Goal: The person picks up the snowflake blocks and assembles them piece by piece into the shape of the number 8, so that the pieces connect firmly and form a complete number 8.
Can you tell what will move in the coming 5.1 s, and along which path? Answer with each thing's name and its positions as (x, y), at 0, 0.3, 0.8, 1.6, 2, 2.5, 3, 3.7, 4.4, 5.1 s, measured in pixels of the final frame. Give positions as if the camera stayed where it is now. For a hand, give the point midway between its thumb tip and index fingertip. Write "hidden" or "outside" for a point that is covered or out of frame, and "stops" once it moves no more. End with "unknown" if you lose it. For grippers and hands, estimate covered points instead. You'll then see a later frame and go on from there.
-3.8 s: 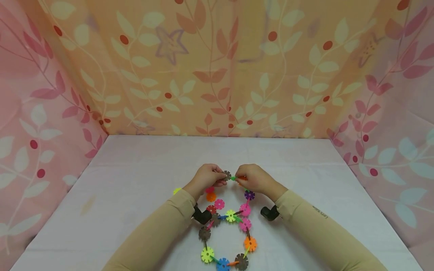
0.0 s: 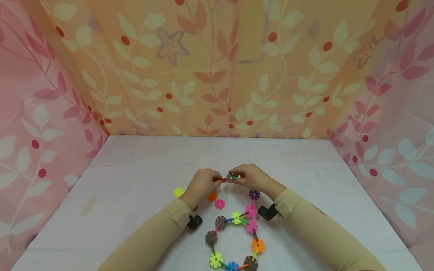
brown snowflake block: (232, 178) (231, 175) (231, 177) (232, 174) (231, 172) (231, 173) (231, 176) (234, 178) (241, 179) (245, 177)
red snowflake block: (223, 180) (222, 178) (223, 176) (224, 176) (224, 173) (223, 173) (223, 174) (227, 176) (233, 175) (239, 170)
pink snowflake block: (220, 204) (220, 204) (220, 204) (220, 204) (220, 204) (220, 204) (220, 204) (220, 204) (222, 202) (227, 173)
left hand: (222, 184) (221, 182) (220, 179) (223, 180) (222, 178) (221, 177) (224, 177) (219, 189) (220, 205) (225, 173)
right hand: (230, 179) (230, 178) (230, 179) (230, 176) (230, 175) (230, 176) (229, 178) (231, 180) (237, 180) (240, 175)

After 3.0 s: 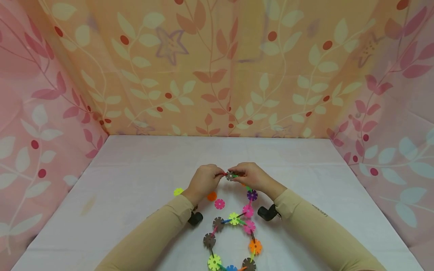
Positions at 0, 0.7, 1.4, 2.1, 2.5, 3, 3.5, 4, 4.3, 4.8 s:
brown snowflake block: (231, 175) (234, 178) (241, 178) (245, 177) (242, 178) (240, 180) (240, 181) (240, 180) (239, 180) hidden
red snowflake block: (223, 174) (227, 176) (233, 175) (239, 170) (235, 173) (234, 174) (232, 175) (233, 174) (231, 175) (230, 178)
pink snowflake block: (220, 203) (220, 203) (222, 202) (227, 173) (227, 171) (226, 173) (225, 173) (225, 171) (225, 173) (226, 175)
left hand: (224, 176) (219, 189) (220, 205) (225, 173) (225, 170) (224, 172) (224, 173) (224, 172) (224, 173) (226, 175)
right hand: (229, 177) (231, 179) (236, 180) (240, 174) (235, 177) (234, 179) (234, 180) (234, 179) (232, 179) (229, 180)

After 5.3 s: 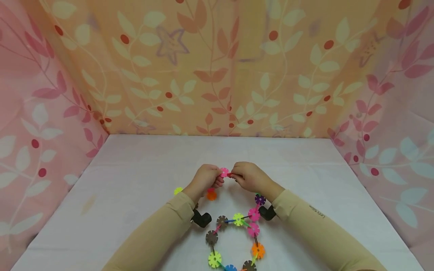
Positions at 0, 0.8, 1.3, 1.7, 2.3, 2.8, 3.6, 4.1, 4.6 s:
multicolored snowflake block assembly: (239, 219) (241, 219) (240, 218) (242, 218) (245, 219) (249, 222) (244, 227) stops
red snowflake block: (231, 175) (233, 175) (234, 174) (238, 171) (246, 176) (246, 182) (242, 186) (240, 187) (240, 183)
pink snowflake block: (224, 172) (226, 174) (228, 173) (231, 169) (240, 177) (241, 184) (235, 185) (233, 188) (217, 176)
left hand: (222, 175) (224, 175) (227, 176) (226, 201) (230, 220) (209, 185) (233, 182) (233, 186) (218, 176)
right hand: (230, 179) (232, 178) (232, 177) (235, 169) (240, 180) (239, 186) (238, 191) stops

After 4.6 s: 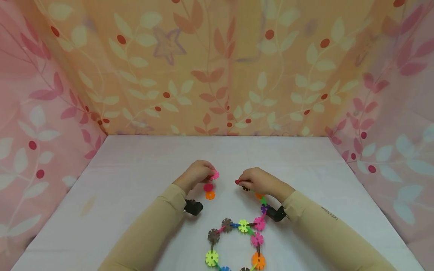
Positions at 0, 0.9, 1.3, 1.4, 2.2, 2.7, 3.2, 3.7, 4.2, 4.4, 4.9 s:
multicolored snowflake block assembly: (244, 226) (242, 226) (243, 228) (243, 229) (239, 228) (235, 228) stops
brown snowflake block: (247, 188) (243, 187) (244, 191) (244, 191) (245, 182) (244, 179) (243, 180) (245, 183) stops
pink snowflake block: (215, 175) hidden hidden hidden hidden hidden hidden hidden hidden (224, 183) (228, 179)
left hand: (216, 175) (238, 187) (239, 190) (239, 190) (238, 185) (235, 184) (234, 183) (236, 185) (228, 178) stops
right hand: (239, 188) (241, 183) (243, 188) (243, 190) (244, 183) (243, 180) (241, 179) (239, 183) stops

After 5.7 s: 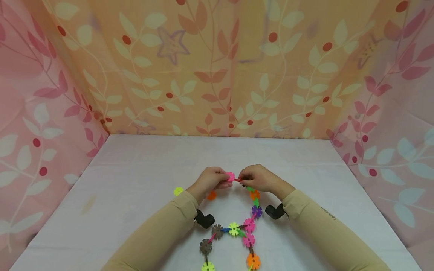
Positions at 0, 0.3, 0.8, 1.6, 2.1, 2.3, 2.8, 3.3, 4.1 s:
pink snowflake block: (231, 178) (231, 178) (231, 175) (236, 177) (240, 179) (240, 181) (238, 180) stops
orange snowflake block: (212, 196) (212, 196) (212, 196) (212, 196) (214, 194) (214, 193) (228, 183) (231, 178) (231, 178)
left hand: (229, 177) (230, 178) (231, 178) (211, 194) (211, 196) (211, 195) (227, 187) (228, 182) (229, 180)

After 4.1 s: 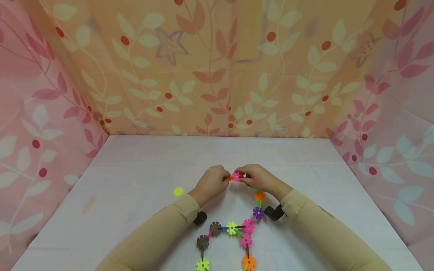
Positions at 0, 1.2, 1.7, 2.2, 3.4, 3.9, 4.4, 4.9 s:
pink snowflake block: (237, 176) (237, 178) (238, 177) (236, 175) hidden (250, 177) stops
orange snowflake block: (230, 178) (231, 180) (231, 178) (230, 176) (245, 180) stops
brown snowflake block: hidden hidden hidden hidden (204, 186) (231, 179) (232, 180) (233, 182)
left hand: (228, 180) (230, 183) (225, 182) (226, 181) (204, 194) (231, 182) (233, 181) (235, 183)
right hand: (235, 178) (237, 181) (236, 182) (235, 182) (244, 184) (243, 182) stops

